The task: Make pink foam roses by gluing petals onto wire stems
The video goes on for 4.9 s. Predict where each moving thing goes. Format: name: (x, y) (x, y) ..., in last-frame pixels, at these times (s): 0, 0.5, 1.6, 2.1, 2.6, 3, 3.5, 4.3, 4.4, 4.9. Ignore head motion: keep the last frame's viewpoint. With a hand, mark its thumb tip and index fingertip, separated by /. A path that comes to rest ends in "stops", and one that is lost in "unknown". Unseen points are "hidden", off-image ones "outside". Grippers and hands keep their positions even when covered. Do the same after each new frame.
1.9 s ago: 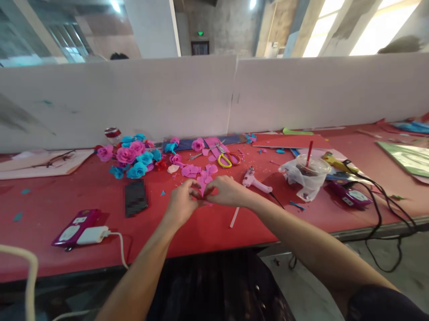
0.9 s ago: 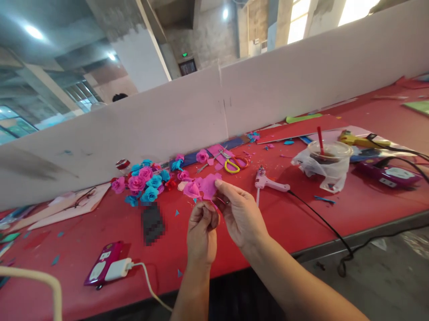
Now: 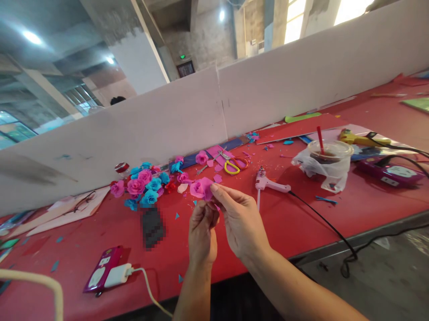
pink foam rose on wire stem: (198, 189) (201, 188) (205, 193) (215, 197) (220, 206) (221, 206) (226, 209) (224, 206) (225, 205) (228, 204)
left hand: (212, 206)/(210, 211) (212, 204)/(211, 208) (213, 207)/(215, 212) (218, 214)/(221, 220) (226, 220)/(231, 220) (220, 217)/(220, 216) (222, 221)/(222, 219) (223, 220)/(223, 214) stops
right hand: (213, 187)/(215, 201) (214, 187)/(210, 190) (214, 200)/(212, 192) (218, 213)/(213, 203) (220, 222)/(219, 219) (233, 208)/(224, 202) (230, 207)/(222, 203) (226, 219)/(222, 213) (227, 219)/(223, 214) (232, 215)/(233, 206)

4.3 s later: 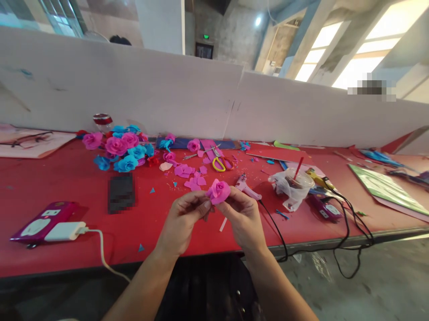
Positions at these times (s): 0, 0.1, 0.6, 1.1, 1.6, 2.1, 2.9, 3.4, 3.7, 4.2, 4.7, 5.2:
pink foam rose on wire stem: (218, 191) (219, 190) (221, 190) (221, 191) (221, 188) (223, 187) (225, 187) (228, 185) (226, 189) (234, 191) (213, 187) (208, 195)
left hand: (213, 202)/(213, 197) (214, 203)/(214, 197) (214, 204)/(213, 199) (214, 204)/(213, 199) (216, 203)/(212, 197) (217, 204)/(216, 197) (216, 201)/(217, 193) (214, 206)/(220, 192) (212, 208)/(213, 194) (214, 216)/(219, 201) (214, 213)/(209, 203) (209, 221)/(209, 213)
right hand: (217, 202)/(215, 196) (217, 202)/(215, 197) (224, 200)/(226, 193) (231, 196)/(231, 194) (219, 201)/(223, 196) (221, 195)/(223, 195) (222, 194)/(224, 196) (224, 195)/(224, 192) (247, 184)/(233, 186) (245, 202)/(241, 184) (217, 207)/(213, 201) (213, 209)/(210, 210)

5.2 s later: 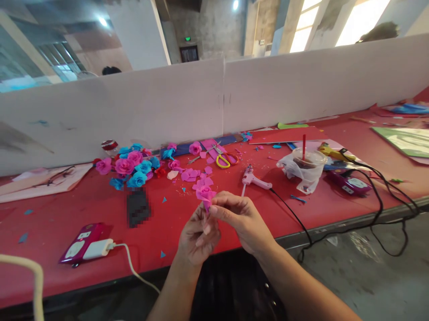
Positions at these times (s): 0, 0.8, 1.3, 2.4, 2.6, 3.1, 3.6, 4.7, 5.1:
pink foam rose on wire stem: (206, 195) (197, 206) (200, 224) (214, 228) (221, 232) (231, 245) (226, 241) (208, 230) (208, 233)
left hand: (211, 220)/(211, 212) (207, 214)/(203, 204) (210, 229)/(208, 222) (222, 234)/(227, 230) (223, 236)/(228, 234) (227, 244)/(236, 238) (227, 242)/(232, 234) (215, 237)/(217, 228) (213, 239)/(214, 232)
right hand: (212, 209)/(210, 210) (207, 215)/(205, 212) (213, 236)/(214, 235) (227, 242)/(226, 243) (224, 244)/(225, 245) (229, 241)/(228, 249) (229, 242)/(226, 243) (216, 223)/(218, 234) (219, 228)/(218, 235)

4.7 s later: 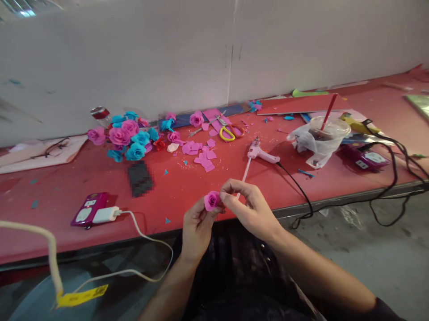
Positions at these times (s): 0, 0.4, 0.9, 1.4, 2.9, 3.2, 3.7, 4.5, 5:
pink foam rose on wire stem: (212, 201) (212, 203) (215, 205) (214, 201) (211, 202) (213, 202) (222, 209) (228, 215) (228, 216)
left hand: (219, 207)/(221, 199) (216, 209)/(218, 202) (218, 211)/(220, 206) (218, 209)/(219, 206) (217, 210)/(216, 208) (217, 211)/(215, 207) (222, 213)/(226, 218) (227, 222)/(229, 227) (229, 220)/(231, 223)
right hand: (221, 194)/(223, 205) (223, 199)/(223, 206) (221, 202)/(222, 208) (226, 201)/(223, 206) (222, 203)/(224, 209) (223, 199)/(225, 205) (220, 202)/(221, 206) (226, 204)/(221, 205) (221, 208)/(220, 212)

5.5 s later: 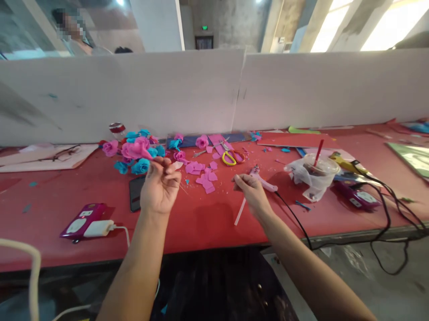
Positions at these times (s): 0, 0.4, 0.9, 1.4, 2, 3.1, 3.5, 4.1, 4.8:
pink foam rose on wire stem: (139, 150) (180, 157) (182, 155) (188, 165) (199, 189) (198, 189) (192, 189) (205, 186) (216, 182)
pink foam petal: hidden (213, 177) (207, 170) (209, 175) (217, 205) (213, 205) (212, 205) (217, 201) (225, 201)
pink hot glue gun: (261, 180) (261, 180) (261, 180) (261, 180) (261, 180) (261, 180) (261, 180) (256, 178) (250, 197)
left hand: (160, 159)/(159, 163) (186, 165)/(185, 162) (186, 162)/(188, 164) (201, 179)/(199, 175) (217, 203)/(213, 203) (211, 198)/(209, 197) (206, 195)/(206, 195) (216, 198)/(213, 198) (223, 197)/(222, 196)
right hand: (236, 176)/(230, 183) (217, 177)/(217, 175) (209, 171)/(211, 169) (208, 185)/(213, 180) (220, 204)/(219, 204) (219, 205)/(215, 197) (218, 204)/(215, 198) (264, 187)/(260, 178) (248, 205)/(253, 211)

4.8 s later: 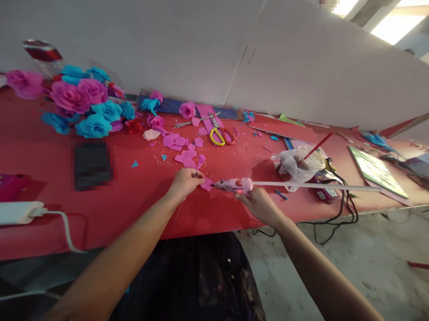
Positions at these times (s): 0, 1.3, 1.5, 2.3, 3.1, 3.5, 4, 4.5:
pink foam rose on wire stem: (200, 162) (201, 162) (200, 162) (200, 162) (190, 162) (169, 171) (183, 173) (192, 176)
pink foam petal: (207, 185) (207, 184) (206, 184) (208, 184) (203, 191) (214, 176) (209, 174) (208, 177)
pink hot glue gun: (237, 185) (236, 181) (237, 184) (233, 187) (250, 169) stops
left hand: (205, 181)/(205, 179) (202, 185)/(203, 179) (202, 185)/(203, 179) (203, 185)/(203, 179) (199, 192)/(194, 182) (178, 191)/(178, 197) (196, 194)/(196, 196) (198, 197)/(194, 196)
right hand: (234, 194)/(237, 198) (234, 188)/(240, 196) (235, 190)/(235, 196) (232, 194)/(233, 196) (204, 185)/(199, 188) (223, 176)/(217, 179) (219, 179)/(211, 179) (216, 180)/(201, 183)

